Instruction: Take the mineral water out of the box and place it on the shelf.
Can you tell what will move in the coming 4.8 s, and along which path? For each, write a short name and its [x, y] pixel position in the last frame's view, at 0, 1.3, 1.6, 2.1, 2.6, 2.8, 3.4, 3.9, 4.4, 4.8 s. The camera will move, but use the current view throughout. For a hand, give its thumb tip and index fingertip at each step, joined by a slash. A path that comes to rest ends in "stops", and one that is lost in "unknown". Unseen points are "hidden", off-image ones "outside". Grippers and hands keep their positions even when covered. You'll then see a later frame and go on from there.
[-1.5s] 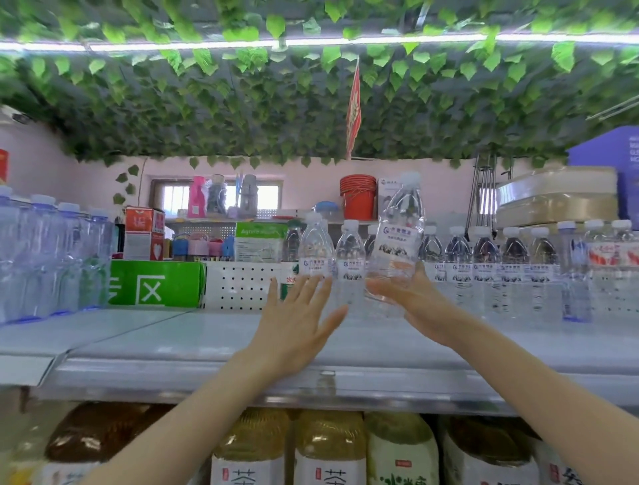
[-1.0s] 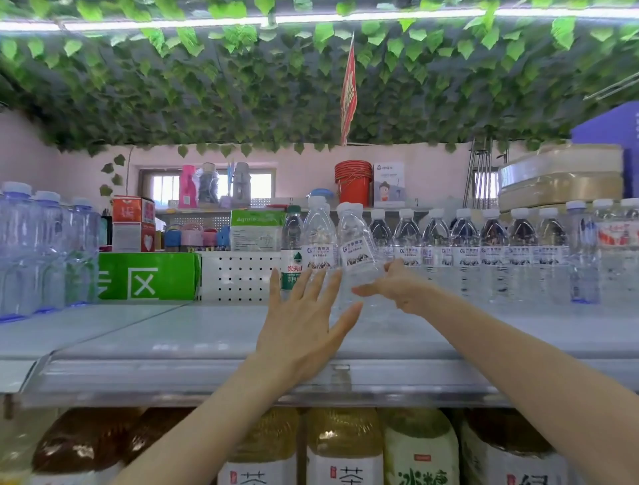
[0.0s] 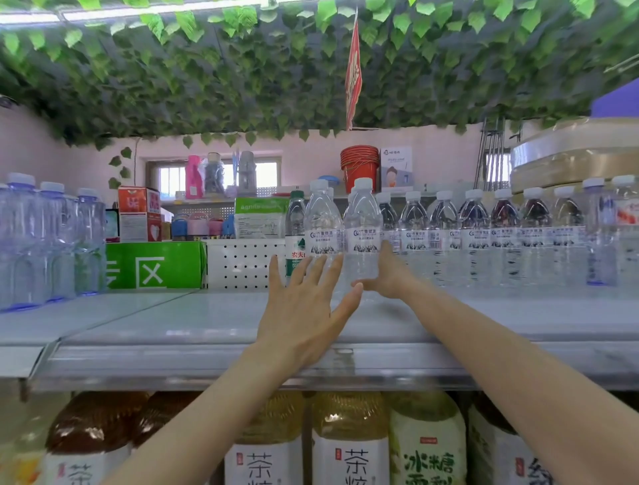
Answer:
left hand: [357, 289]/[342, 243] [392, 293]/[367, 273] [510, 375]/[448, 327] outside outside outside unknown
right hand: [347, 287]/[380, 240] [438, 293]/[425, 271] [542, 376]/[504, 321] outside outside outside unknown

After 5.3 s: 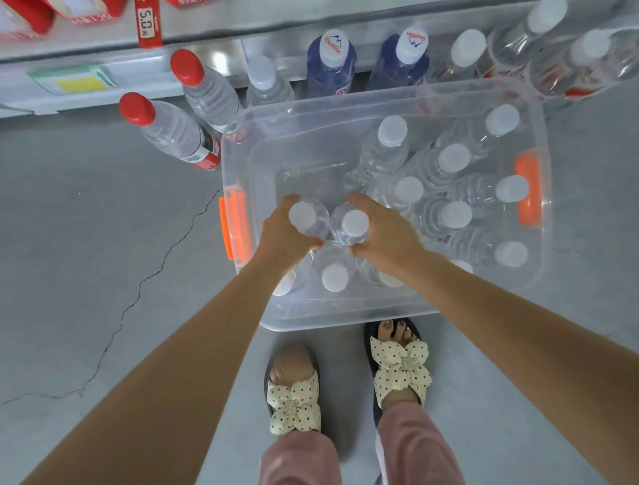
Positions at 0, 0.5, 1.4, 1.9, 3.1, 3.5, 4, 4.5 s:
clear water bottle with white cap: [349, 224] [362, 219] hidden hidden hidden hidden hidden hidden
clear water bottle with white cap: [308, 218] [299, 200] hidden hidden hidden hidden hidden hidden
left hand: [324, 239]/[302, 194] [331, 220]/[306, 176] unknown

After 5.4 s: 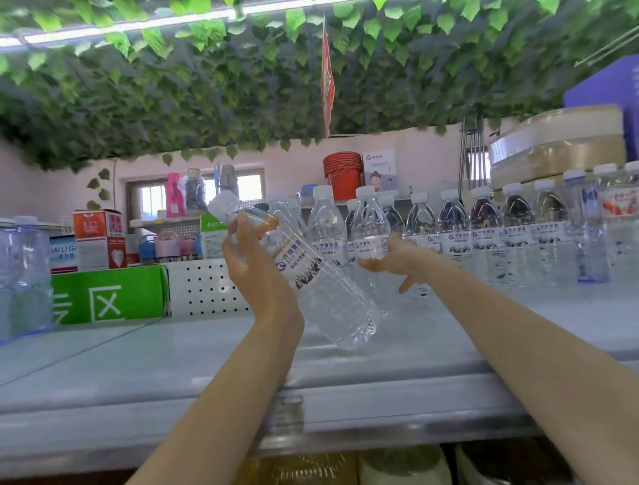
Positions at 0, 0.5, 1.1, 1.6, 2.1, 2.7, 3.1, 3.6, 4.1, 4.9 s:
clear water bottle with white cap: [371, 248] [364, 249] [356, 245] [362, 220] [362, 220] [362, 220] [362, 220] [362, 220] hidden hidden
clear water bottle with white cap: [302, 272] [302, 271] [304, 271] [304, 277] [337, 227] [376, 239] [388, 248] [368, 248] [367, 249] [469, 285]
left hand: [244, 213]/[250, 213] [244, 215]/[253, 215] [247, 218]/[266, 224] [237, 223]/[249, 238] [269, 159]/[293, 163] [355, 309]/[340, 276] [357, 313]/[345, 279] [364, 314]/[347, 277] [358, 312]/[341, 268] outside/[423, 420]
right hand: [358, 264]/[390, 236] [361, 292]/[386, 232] [372, 307]/[357, 231] [359, 237]/[385, 172] [356, 307]/[364, 214] [364, 291]/[400, 235] [374, 298]/[413, 257] [366, 313]/[396, 244] [364, 319]/[361, 225] outside/[529, 411]

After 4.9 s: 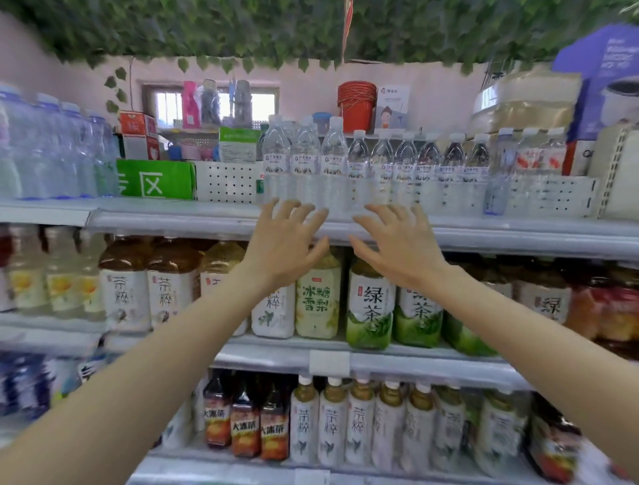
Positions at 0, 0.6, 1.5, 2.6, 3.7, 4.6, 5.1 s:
left hand: [324, 236]/[314, 222] [323, 395]/[321, 373] outside outside outside outside outside
right hand: [352, 238]/[358, 226] [352, 407]/[364, 386] outside outside outside outside outside

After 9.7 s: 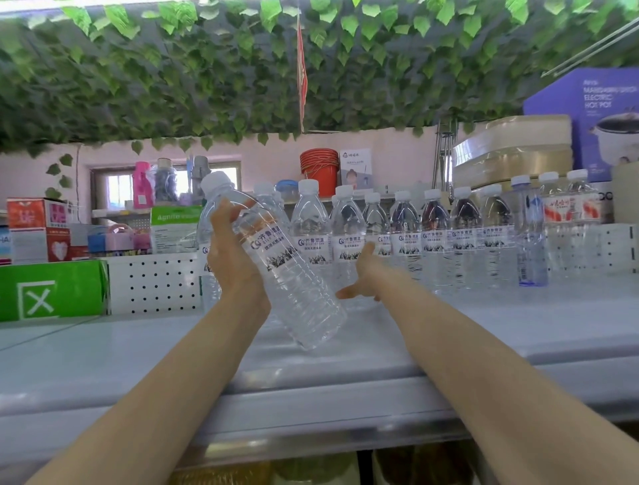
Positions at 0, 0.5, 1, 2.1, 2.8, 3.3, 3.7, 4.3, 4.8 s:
clear water bottle with white cap: [348, 245] [347, 244] [347, 243] hidden [335, 203] [335, 203] hidden hidden hidden
clear water bottle with white cap: [278, 260] [276, 259] [282, 259] [357, 211] [363, 240] [355, 244] [353, 246] [350, 246] [360, 243]
left hand: [236, 198]/[254, 209] [235, 198]/[253, 215] [239, 199]/[260, 212] [309, 106]/[345, 139] [338, 301]/[326, 260] [335, 298]/[326, 259] [334, 299]/[325, 258] [334, 298]/[324, 256] [345, 314]/[324, 294]
right hand: [332, 296]/[373, 242] [354, 302]/[359, 216] [353, 301]/[359, 216] [325, 317]/[339, 236] [347, 292]/[370, 249] [346, 290]/[376, 259] [342, 298]/[377, 221] [347, 319]/[346, 222] [359, 280]/[356, 224]

